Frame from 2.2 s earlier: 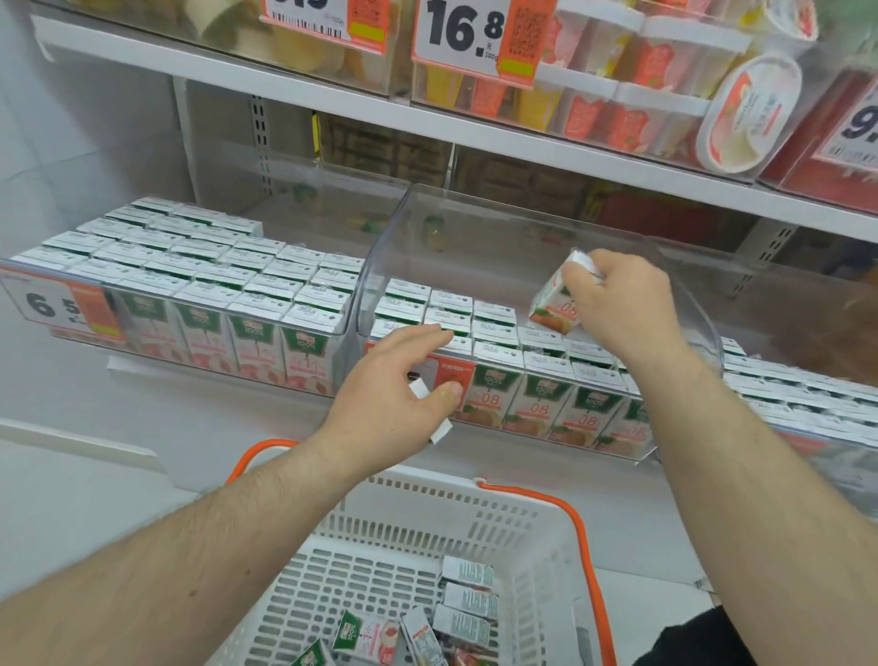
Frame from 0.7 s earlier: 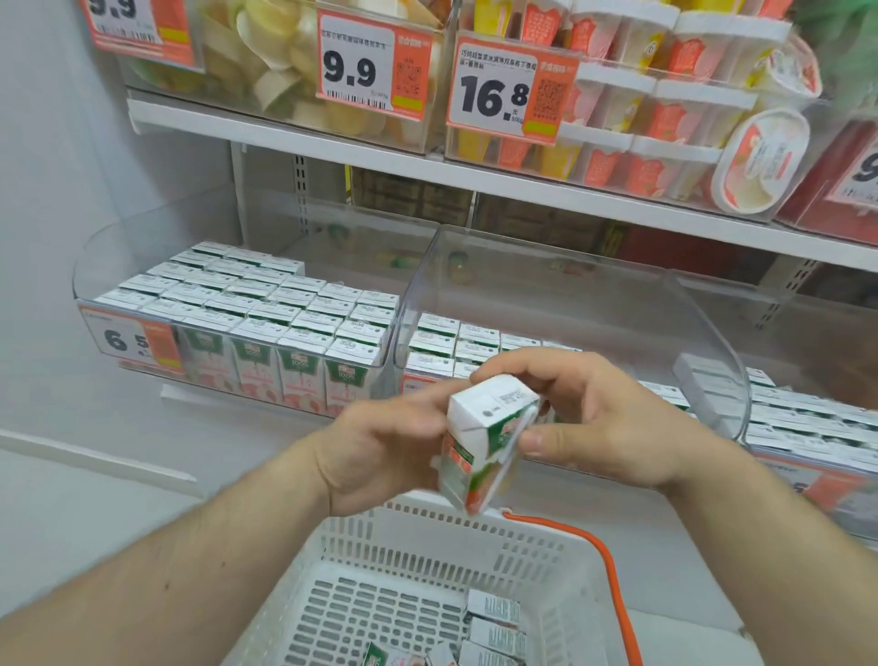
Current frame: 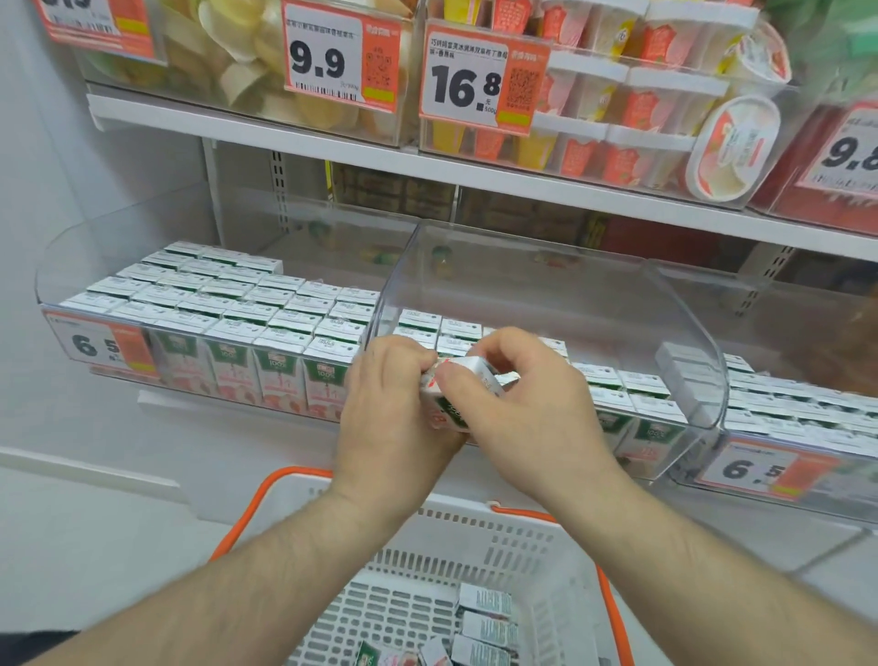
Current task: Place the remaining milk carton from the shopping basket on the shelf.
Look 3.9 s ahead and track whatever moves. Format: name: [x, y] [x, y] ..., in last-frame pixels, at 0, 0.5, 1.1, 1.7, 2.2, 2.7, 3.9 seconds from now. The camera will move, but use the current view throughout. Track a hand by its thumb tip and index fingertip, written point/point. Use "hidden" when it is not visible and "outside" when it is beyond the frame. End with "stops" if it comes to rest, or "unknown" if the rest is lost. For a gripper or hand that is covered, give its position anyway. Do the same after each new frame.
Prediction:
white-green carton with orange fruit print: [460, 391] [626, 317] [584, 362] [585, 358] stops
white-green carton with orange fruit print: [434, 654] [434, 654] [434, 654] [434, 654] [434, 654] [434, 652] [519, 485]
white-green carton with pink peach print: [386, 656] [386, 656] [386, 656] [386, 656] [386, 656] outside [399, 520]
left hand: [468, 400]/[435, 368] [476, 438]/[463, 354] [465, 444]/[460, 354] [434, 513]/[449, 462] [364, 626]/[367, 593] outside/[385, 627] [405, 482]/[435, 452]
right hand: [439, 362]/[463, 373] [657, 283]/[653, 295] [573, 340]/[579, 367] [509, 369]/[519, 365] [450, 602]/[454, 626] outside/[452, 633] [517, 466]/[491, 469]

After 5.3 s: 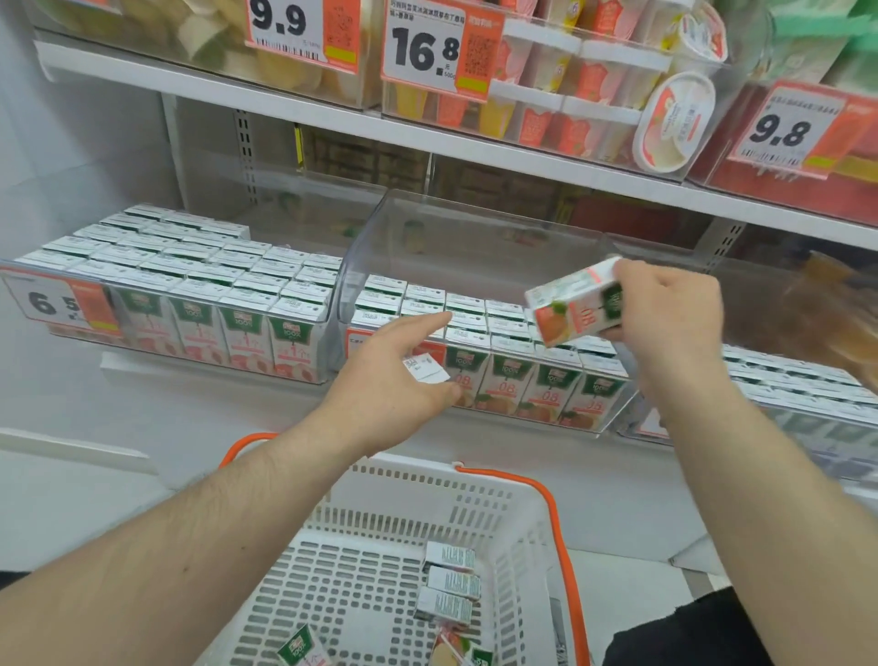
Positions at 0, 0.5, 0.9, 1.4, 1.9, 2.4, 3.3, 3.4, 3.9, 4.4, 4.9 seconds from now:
white-green carton with orange fruit print: [576, 302] [590, 295] [579, 327] stops
white-green carton with pink peach print: [423, 373] [416, 375] [416, 375] [409, 408] [399, 415] [337, 328] [264, 234] stops
left hand: [460, 383]/[455, 307] [454, 374]/[444, 309] [448, 380]/[447, 317] [402, 304]/[428, 321] [387, 306]/[434, 359] [330, 358]/[349, 325] [173, 245]/[190, 247] [169, 240]/[187, 244] [155, 236]/[173, 239] [209, 268]/[225, 275] [315, 404]/[329, 414]
right hand: [616, 265]/[592, 281] [611, 273]/[613, 291] [576, 316]/[581, 337] [548, 284]/[568, 280] [389, 414]/[396, 391] [367, 249]/[350, 264] [244, 210]/[253, 226] [232, 214]/[248, 226] [241, 188]/[275, 212] [283, 177]/[318, 202] [299, 344]/[322, 383]

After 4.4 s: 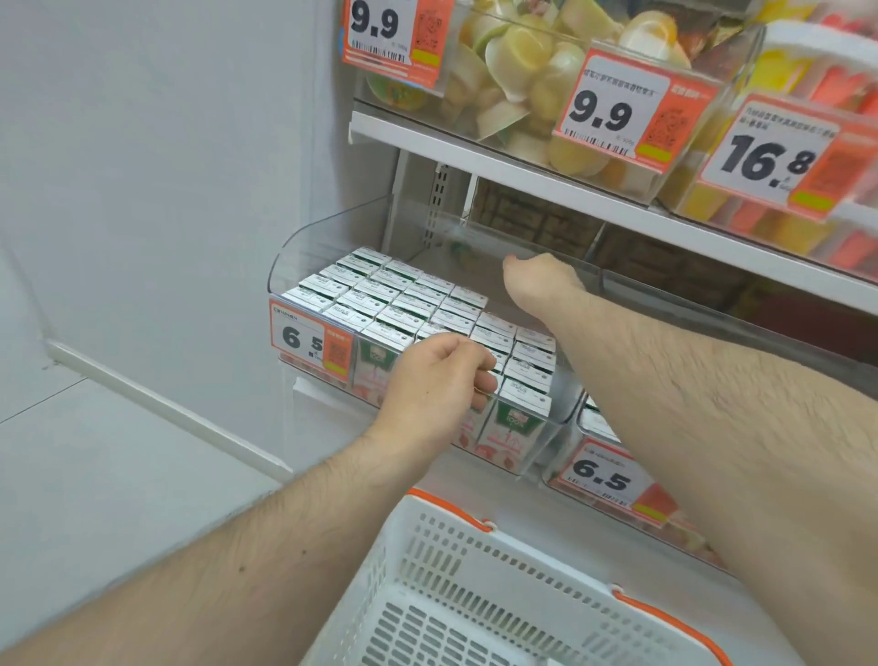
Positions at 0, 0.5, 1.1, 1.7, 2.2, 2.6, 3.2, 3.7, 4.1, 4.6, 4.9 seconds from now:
white-green carton with pink peach print: outside outside outside outside outside [546, 644] [639, 653] [693, 586] [688, 611] [692, 558] [626, 460]
white-green carton with orange fruit print: outside outside outside outside outside [700, 659] [737, 638] [745, 551] [711, 566] [711, 496] [709, 367]
left hand: [476, 351]/[495, 363] [556, 525]/[571, 541] outside outside [514, 619]/[514, 627] [584, 585]/[585, 588] outside/[708, 626] [710, 585]/[679, 531] [702, 623]/[705, 555] [727, 557]/[678, 455] [633, 465]/[592, 361]
right hand: [518, 249]/[532, 273] [574, 464]/[598, 520] outside outside outside [682, 661]/[693, 568] [742, 664]/[707, 521] [683, 559]/[748, 517] [715, 635]/[695, 489] [711, 514]/[724, 455] [735, 369]/[719, 354]

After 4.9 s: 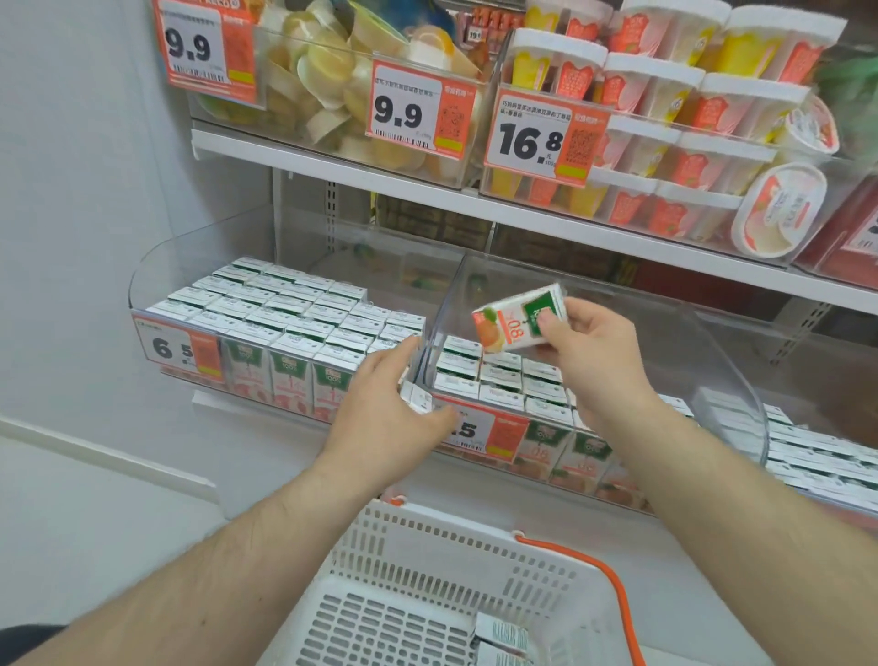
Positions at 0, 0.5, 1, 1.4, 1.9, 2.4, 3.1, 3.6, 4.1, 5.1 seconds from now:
white-green carton with pink peach print: [416, 398] [417, 391] [413, 385] [404, 418] [381, 376] [388, 342] [384, 247] [381, 276] [379, 301] [379, 299]
white-green carton with orange fruit print: [520, 319] [465, 327] [464, 333] stops
left hand: [454, 407]/[420, 327] [450, 394]/[426, 331] [451, 392]/[439, 335] [407, 326]/[414, 352] [348, 316]/[399, 334] [410, 414]/[403, 348] [332, 335]/[284, 286] [345, 349]/[306, 304] [342, 346]/[322, 303] [422, 581]/[427, 550]
right hand: [539, 317]/[531, 307] [468, 329]/[460, 322] [475, 338]/[459, 340] [472, 323]/[469, 327] [365, 412]/[392, 379] [396, 405]/[393, 353] [391, 252]/[394, 240] unknown

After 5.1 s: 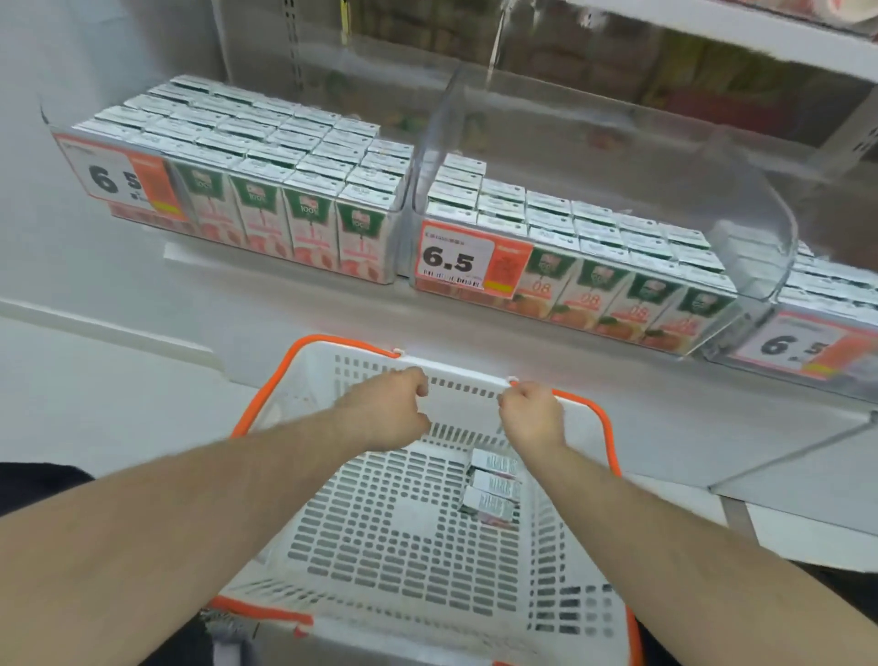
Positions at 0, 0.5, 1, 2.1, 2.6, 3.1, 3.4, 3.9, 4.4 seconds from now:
white-green carton with pink peach print: [488, 505] [482, 489] [475, 474] [342, 308] [270, 242] [244, 155] [250, 164] [257, 164] [220, 121]
white-green carton with pink peach print: [494, 483] [482, 477] [470, 448] [386, 213] [305, 154] [306, 2] [364, 91] [370, 120] [382, 120]
left hand: [421, 415]/[425, 391] [418, 452]/[425, 446] [425, 434]/[430, 401] [352, 341]/[425, 289] [292, 274]/[354, 227] [293, 212]/[317, 147] [286, 226]/[298, 150] [294, 228]/[306, 148] [268, 193]/[268, 95]
right hand: [513, 395]/[504, 412] [455, 477]/[511, 467] [464, 439]/[464, 465] [408, 160]/[370, 213] [339, 192]/[315, 90] outside/[361, 1] [381, 70]/[390, 79] [369, 119]/[371, 120] [337, 69]/[372, 106]

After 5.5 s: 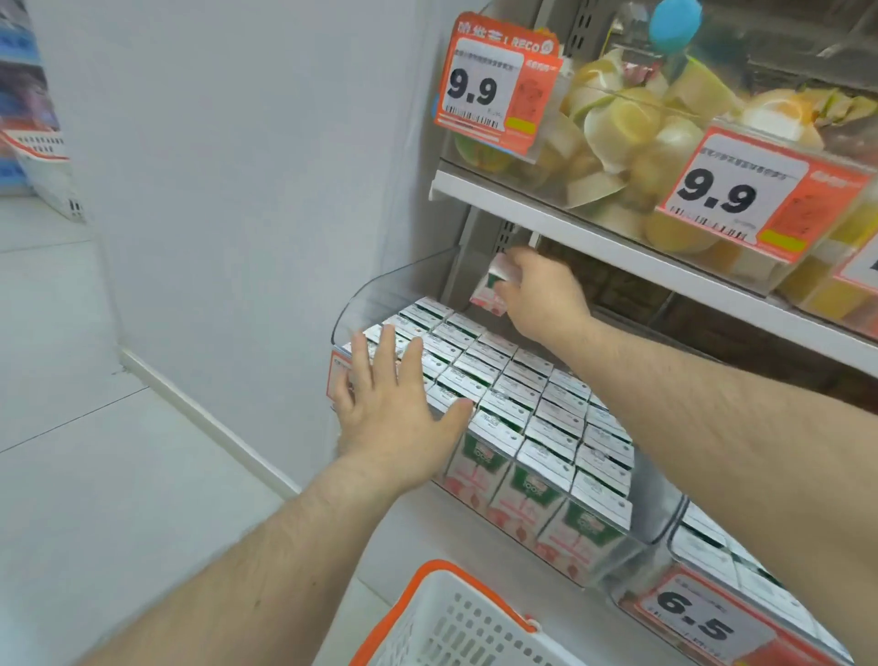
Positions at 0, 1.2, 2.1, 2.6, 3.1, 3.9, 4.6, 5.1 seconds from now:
white-green carton with pink peach print: [497, 284] [449, 300] [443, 305] stops
white-green carton with pink peach print: outside outside outside outside outside hidden [498, 311] [461, 312]
left hand: [466, 386]/[412, 325] [476, 397]/[445, 340] outside outside outside/[544, 650] [560, 500]/[586, 434] [485, 406]/[456, 348] [482, 406]/[462, 349]
right hand: [501, 281]/[507, 254] [463, 285]/[463, 303] outside outside outside/[585, 653] [573, 510]/[583, 439] [505, 316]/[517, 296] [474, 321]/[485, 325]

